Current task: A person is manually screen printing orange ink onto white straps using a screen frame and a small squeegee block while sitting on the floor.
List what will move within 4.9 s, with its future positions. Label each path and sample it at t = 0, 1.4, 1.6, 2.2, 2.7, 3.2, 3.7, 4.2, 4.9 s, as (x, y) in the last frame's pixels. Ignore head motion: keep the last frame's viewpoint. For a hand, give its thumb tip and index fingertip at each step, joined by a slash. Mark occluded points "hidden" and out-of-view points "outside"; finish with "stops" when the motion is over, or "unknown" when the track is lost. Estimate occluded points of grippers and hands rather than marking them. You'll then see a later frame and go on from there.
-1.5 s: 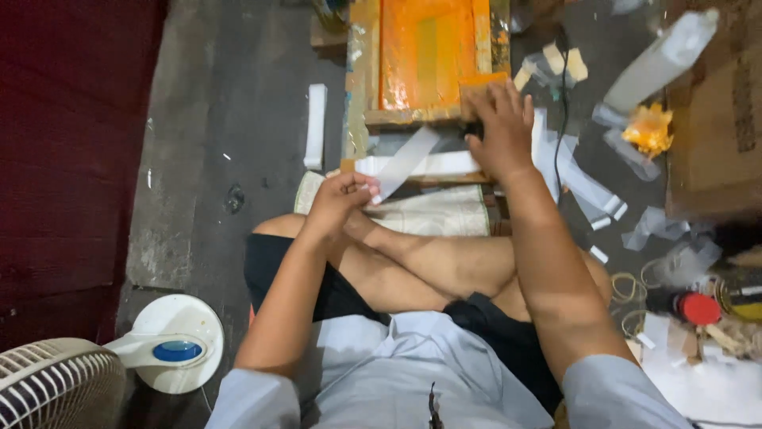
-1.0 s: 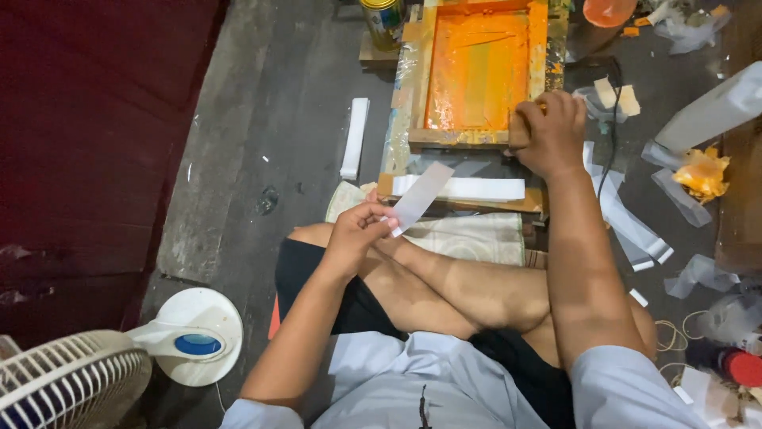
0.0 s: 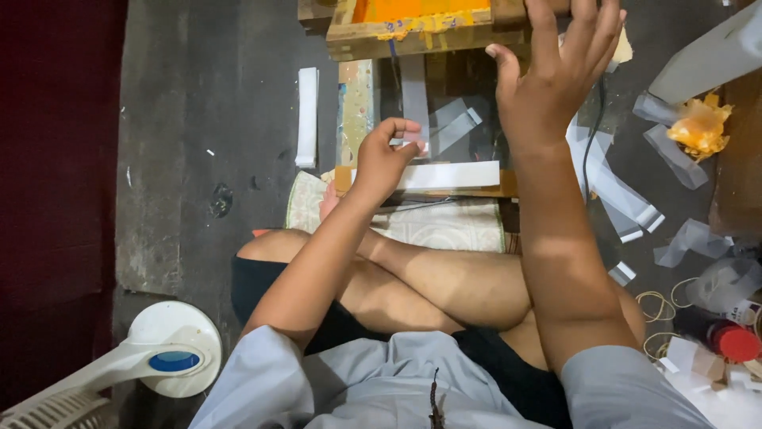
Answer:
wooden screen frame with orange ink: (423, 12) (417, 27) (416, 29) (418, 30) (422, 38) (427, 47) (428, 42) (415, 23) (391, 25)
small wooden squeegee block: (519, 10) (511, 24) (508, 27) (506, 32) (506, 51) (505, 77) (495, 98) (500, 85) (422, 20)
translucent white strap: (414, 101) (431, 87) (430, 89) (431, 93) (427, 105) (424, 123) hidden hidden hidden
left hand: (417, 149)/(416, 132) (444, 168)/(434, 129) (443, 168)/(434, 128) (444, 168)/(436, 128) (438, 155)/(435, 137) (406, 124)/(382, 93) (385, 139)/(355, 88) (378, 137)/(356, 93) (368, 138)/(350, 97)
right hand: (497, 43)/outside (495, 51)/(519, 3) (490, 56)/(513, 8) (475, 60)/(510, 17) (485, 86)/(499, 29) (495, 96)/(490, 52) (498, 114)/(480, 70) (506, 107)/(490, 84) (432, 43)/(421, 24)

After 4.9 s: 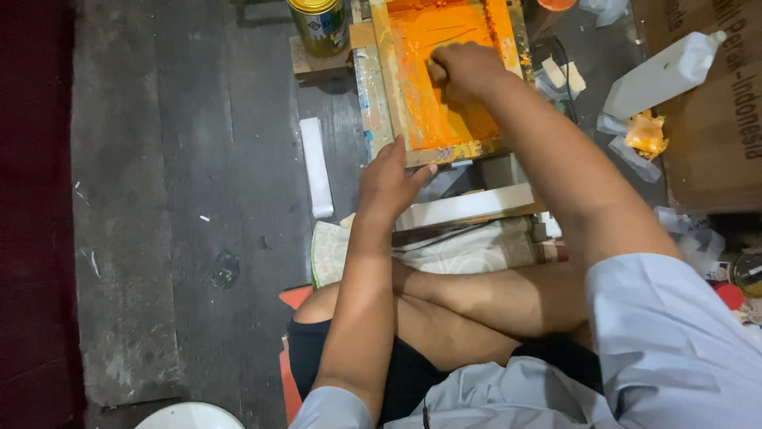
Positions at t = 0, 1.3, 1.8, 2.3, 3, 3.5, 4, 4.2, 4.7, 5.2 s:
small wooden squeegee block: (445, 72) (437, 57) (463, 125) (461, 79) (450, 89) (470, 107) (445, 48) (448, 60) (471, 128) (446, 53)
left hand: (429, 172)/(398, 139) (429, 160)/(399, 137) (427, 162)/(402, 139) (429, 162)/(400, 138) (429, 158)/(400, 139) (431, 160)/(405, 138) (430, 155)/(404, 134) (429, 154)/(405, 135) (427, 161)/(405, 140) (433, 154)/(405, 137)
right hand: (455, 89)/(445, 75) (440, 73)/(439, 55) (462, 144)/(463, 131) (469, 87)/(461, 79) (454, 111)/(451, 102) (472, 127)/(471, 114) (441, 49)/(444, 53) (444, 62)/(448, 61) (473, 139)/(479, 135) (447, 63)/(445, 55)

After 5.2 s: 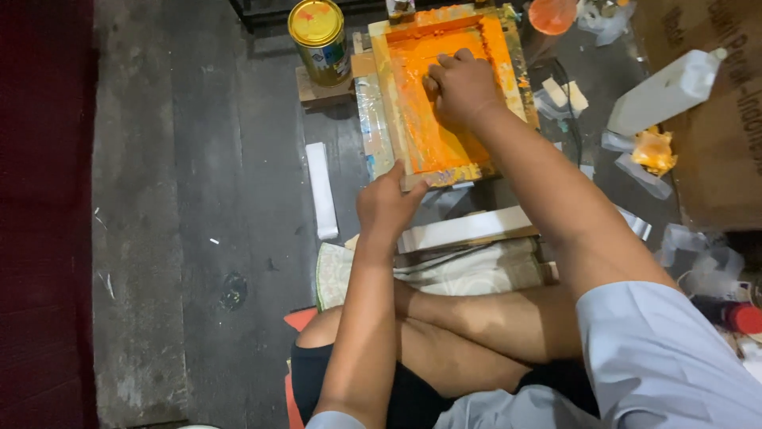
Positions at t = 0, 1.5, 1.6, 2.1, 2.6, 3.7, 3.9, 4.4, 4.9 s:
wooden screen frame with orange ink: (444, 98) (441, 99) (441, 100) (447, 109) (445, 105) (472, 110) (475, 109) (483, 113) (519, 112)
small wooden squeegee block: (438, 83) (433, 87) (431, 96) (459, 158) (439, 81) (550, 149) (531, 150) (527, 154) (554, 127)
left hand: (426, 184)/(399, 166) (416, 183)/(396, 165) (415, 183)/(396, 166) (418, 182)/(396, 166) (416, 182)/(395, 167) (430, 200)/(395, 158) (428, 200)/(392, 162) (428, 198)/(385, 166) (464, 214)/(457, 210)
right hand: (440, 93)/(438, 85) (433, 89)/(434, 88) (426, 94)/(431, 94) (463, 172)/(469, 169) (443, 100)/(441, 90) (555, 171)/(546, 134) (537, 168)/(524, 138) (521, 179)/(518, 146) (538, 157)/(564, 130)

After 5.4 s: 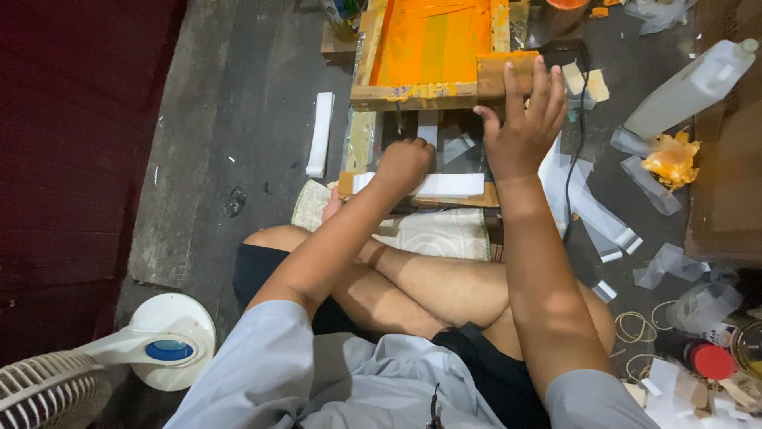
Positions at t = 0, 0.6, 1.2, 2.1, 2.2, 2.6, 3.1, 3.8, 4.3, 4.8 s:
wooden screen frame with orange ink: (433, 38) (434, 48) (437, 70) stops
small wooden squeegee block: (506, 76) (498, 99) stops
translucent white strap: (427, 124) (406, 155) (422, 118) (436, 119) (428, 115) (418, 110) (418, 111) (412, 114) (398, 108) (377, 139)
left hand: (422, 157)/(423, 152) (357, 172)/(367, 156) (359, 122)/(359, 115) (379, 134)/(377, 128) (372, 131)/(370, 125) (359, 125)/(357, 118) (359, 122)/(357, 119) (354, 119)/(347, 113) (356, 121)/(360, 110) (393, 134)/(406, 115)
right hand: (481, 106)/(506, 65) (480, 126)/(493, 81) (434, 154)/(455, 92) (442, 110)/(440, 115) (453, 104)/(451, 111) (479, 105)/(473, 109) (484, 111)/(482, 101) (472, 116)/(482, 94) (464, 114)/(469, 108) (410, 140)/(413, 134)

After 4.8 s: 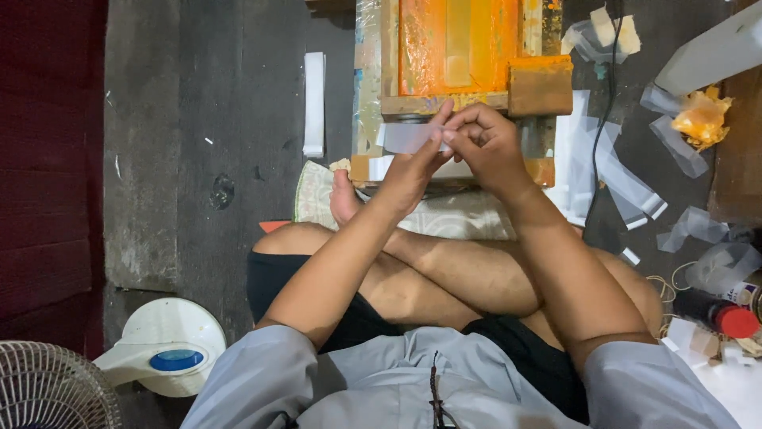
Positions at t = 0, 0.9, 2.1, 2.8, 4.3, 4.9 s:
translucent white strap: (412, 137) (437, 124) (462, 101) (257, 66) (311, 73) (295, 71)
left hand: (435, 131)/(441, 101) (419, 121)/(438, 97) (392, 110)/(408, 99) (231, 119)/(221, 108) (330, 112)/(312, 104) (327, 112)/(312, 85)
right hand: (448, 132)/(451, 123) (513, 110)/(519, 101) (542, 96)/(549, 87) unknown

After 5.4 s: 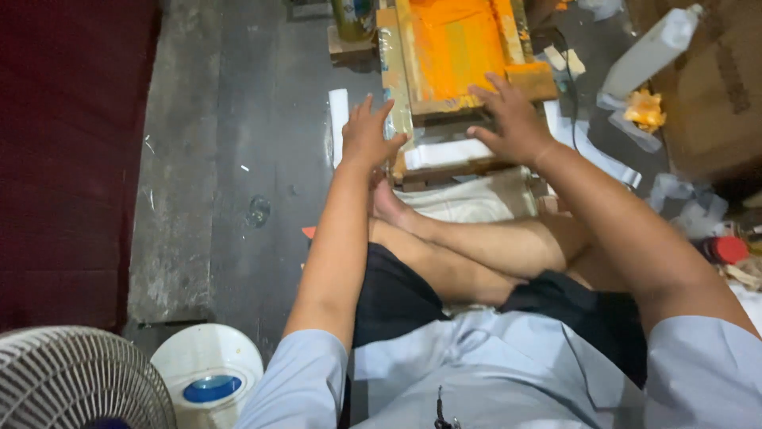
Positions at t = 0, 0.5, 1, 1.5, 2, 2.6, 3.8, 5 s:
translucent white strap: hidden (484, 141) (484, 141) (487, 135) (483, 137) (491, 130) (459, 58) (496, 54)
left hand: (405, 138)/(390, 101) (452, 154)/(452, 110) (438, 155)/(435, 131) (437, 150)/(433, 130) (433, 147)/(432, 125) (447, 140)/(453, 118) (500, 62)/(491, 47) (438, 58)/(437, 66)
right hand: (473, 131)/(471, 89) (541, 135)/(556, 90) (517, 141)/(523, 116) (531, 131)/(539, 120) (523, 136)/(532, 126) (533, 122)/(532, 116) (510, 68)/(508, 61) (552, 59)/(554, 52)

